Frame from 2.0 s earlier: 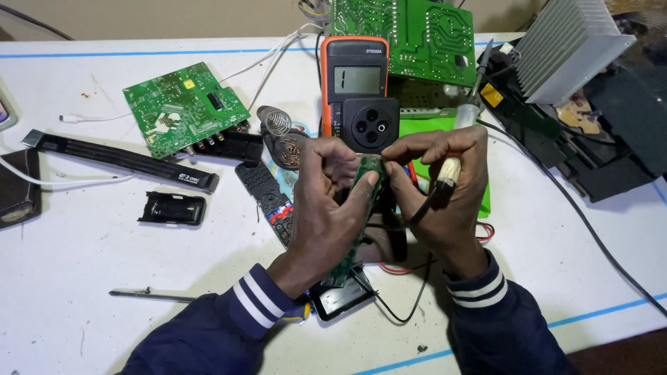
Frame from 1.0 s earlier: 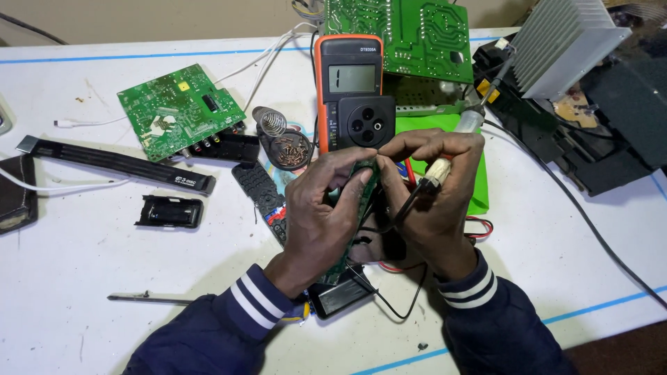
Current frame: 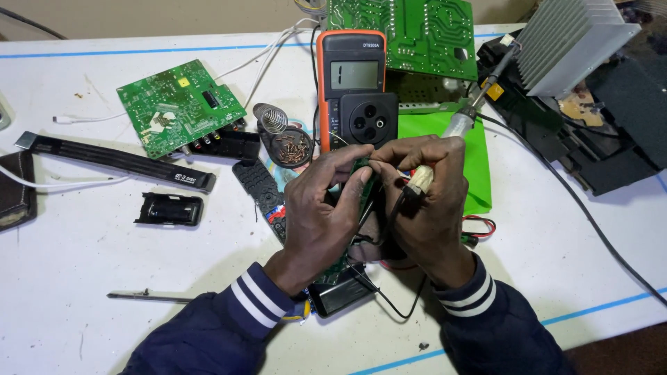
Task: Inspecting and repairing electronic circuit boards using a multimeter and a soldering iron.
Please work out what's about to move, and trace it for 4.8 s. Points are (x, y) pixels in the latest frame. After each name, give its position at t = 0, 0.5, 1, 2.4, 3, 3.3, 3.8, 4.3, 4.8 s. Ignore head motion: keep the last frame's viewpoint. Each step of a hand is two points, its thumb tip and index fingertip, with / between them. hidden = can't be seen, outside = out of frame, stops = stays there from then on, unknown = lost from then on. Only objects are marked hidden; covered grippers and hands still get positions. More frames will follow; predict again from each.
narrow green circuit board with orange back: (359, 217) (349, 217) (353, 224) (352, 234) (347, 222) stops
soldering iron: (460, 125) (496, 121) (453, 132) (473, 142) (448, 217) (440, 213) (435, 215) (424, 220) (424, 220)
left hand: (366, 169)/(371, 150) (359, 162)/(359, 143) (369, 170)/(370, 154) (362, 163)/(364, 154) (348, 154)/(351, 144) stops
right hand: (379, 158)/(412, 163) (519, 161)/(471, 124) (380, 167)/(421, 173) (492, 179)/(487, 105) (467, 229)/(477, 216) (457, 223)/(464, 211) (448, 225)/(455, 215) (438, 233)/(448, 223) (437, 234)/(448, 224)

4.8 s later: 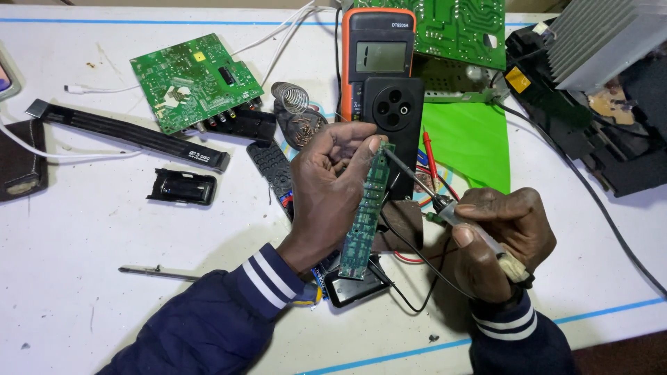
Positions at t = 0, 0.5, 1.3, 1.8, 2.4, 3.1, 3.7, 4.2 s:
narrow green circuit board with orange back: (367, 209) (369, 209) (367, 207) (366, 208) (367, 208) (367, 210) (366, 205) (340, 204)
soldering iron: (450, 211) (460, 213) (443, 217) (439, 216) (439, 217) (468, 174) (465, 198) (439, 228)
left hand: (376, 140)/(375, 129) (367, 138)/(373, 128) (370, 138)/(374, 126) (372, 140)/(374, 129) (373, 141)/(373, 129) (368, 140)/(374, 125) (365, 150)/(361, 119) (337, 158)/(321, 117)
right hand: (464, 226)/(475, 217) (475, 227)/(489, 217) (457, 232)/(464, 222) (454, 231)/(460, 223) (453, 231)/(459, 222) (473, 196)/(482, 174) (476, 210)/(483, 188) (459, 251)/(466, 220)

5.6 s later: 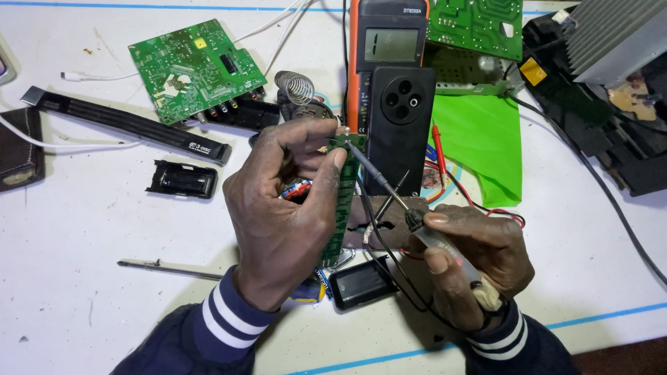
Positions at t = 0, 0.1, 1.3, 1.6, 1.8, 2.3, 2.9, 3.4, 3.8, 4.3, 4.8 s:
narrow green circuit board with orange back: (343, 201) (343, 201) (342, 200) (341, 200) (342, 200) (344, 202) (418, 169) (417, 128) (461, 116) (411, 149) (337, 185)
soldering iron: (422, 229) (422, 229) (423, 230) (423, 230) (422, 230) (479, 177) (498, 126) (481, 146) (500, 176) (499, 163) (567, 137)
left hand: (335, 151)/(329, 128) (334, 150)/(329, 128) (334, 147)/(324, 135) (334, 147)/(325, 134) (335, 147)/(324, 133) (340, 152)/(327, 131) (308, 133)/(308, 119) (306, 160)/(321, 143) (368, 204)/(373, 159) (381, 209)/(391, 181) (330, 148)/(323, 131)
right hand: (439, 252)/(449, 222) (437, 252)/(447, 223) (442, 254)/(450, 224) (441, 256)/(450, 224) (440, 255)/(452, 225) (479, 212)/(488, 181) (419, 180)/(484, 155) (415, 209)/(419, 173) (425, 198)/(432, 196) (421, 238)/(445, 189) (525, 145)/(541, 110)

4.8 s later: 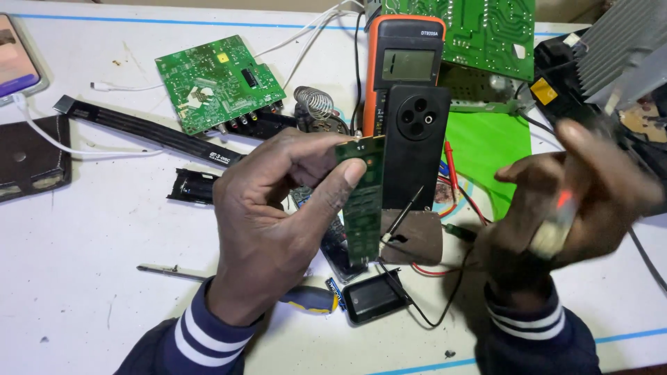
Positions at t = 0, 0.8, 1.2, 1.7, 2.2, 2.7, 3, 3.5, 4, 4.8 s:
narrow green circuit board with orange back: (363, 200) (357, 207) (355, 208) (353, 206) (351, 205) (352, 205) (351, 205) (350, 204) (347, 202) (344, 201)
soldering iron: (586, 161) (452, 219) (448, 221) (451, 222) (443, 221) (441, 221) (447, 223) (445, 222) (443, 221) (439, 221)
left hand: (357, 165)/(351, 149) (345, 161)/(341, 131) (345, 161)/(340, 133) (342, 158)/(339, 129) (338, 160)/(338, 131) (339, 161)/(338, 131) (340, 160)/(338, 131) (337, 160)/(338, 130) (336, 159)/(337, 134) (335, 159)/(337, 137)
right hand: (545, 168)/(560, 134) (477, 229)/(479, 206) (473, 231)/(475, 207) (478, 233)/(479, 207) (469, 230)/(470, 205) (467, 232)/(466, 206) (474, 231)/(474, 207) (470, 229)/(469, 204) (470, 231)/(470, 206) (465, 232)/(470, 208)

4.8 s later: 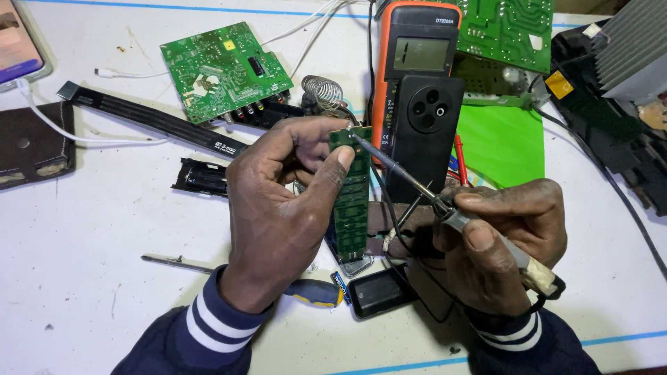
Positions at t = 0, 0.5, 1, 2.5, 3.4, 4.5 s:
narrow green circuit board with orange back: (352, 195) (351, 196) (362, 196) (397, 348) (369, 245) (422, 249)
soldering iron: (452, 217) (449, 220) (491, 198) (422, 158) (329, 101) (329, 101)
left hand: (344, 151)/(346, 128) (344, 152)/(346, 128) (348, 156)/(351, 132) (451, 320)/(469, 285) (387, 193)/(396, 162) (395, 190)/(406, 170)
right hand: (478, 229)/(483, 204) (472, 231)/(479, 210) (513, 210)/(525, 184) (442, 169)/(427, 136) (463, 154)/(453, 135) (437, 247)/(401, 220)

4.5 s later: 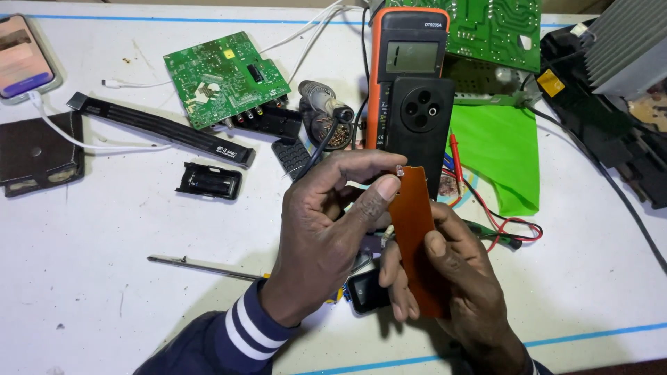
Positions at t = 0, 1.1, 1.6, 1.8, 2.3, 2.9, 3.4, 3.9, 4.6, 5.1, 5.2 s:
narrow green circuit board with orange back: (417, 240) (399, 212) (412, 210) (398, 198) (397, 210) (396, 210) (418, 204) (467, 186) (481, 188) (471, 187) (472, 188)
left hand: (389, 182)/(399, 165) (384, 177)/(386, 165) (398, 189)/(391, 197) (378, 170)/(366, 195) (373, 165)/(361, 192) (373, 163)/(364, 189) (388, 212)/(400, 218) (250, 133)/(250, 129) (187, 122)/(200, 108) (199, 136)/(193, 139) (230, 142)/(226, 138)
right hand: (432, 238)/(398, 215) (415, 241)/(390, 253) (412, 245)/(430, 194) (443, 256)/(424, 205) (440, 298)/(409, 208) (441, 301)/(406, 210) (441, 249)/(431, 216) (453, 235)/(467, 212) (455, 237)/(467, 211) (448, 234)/(463, 209) (448, 235)/(465, 208)

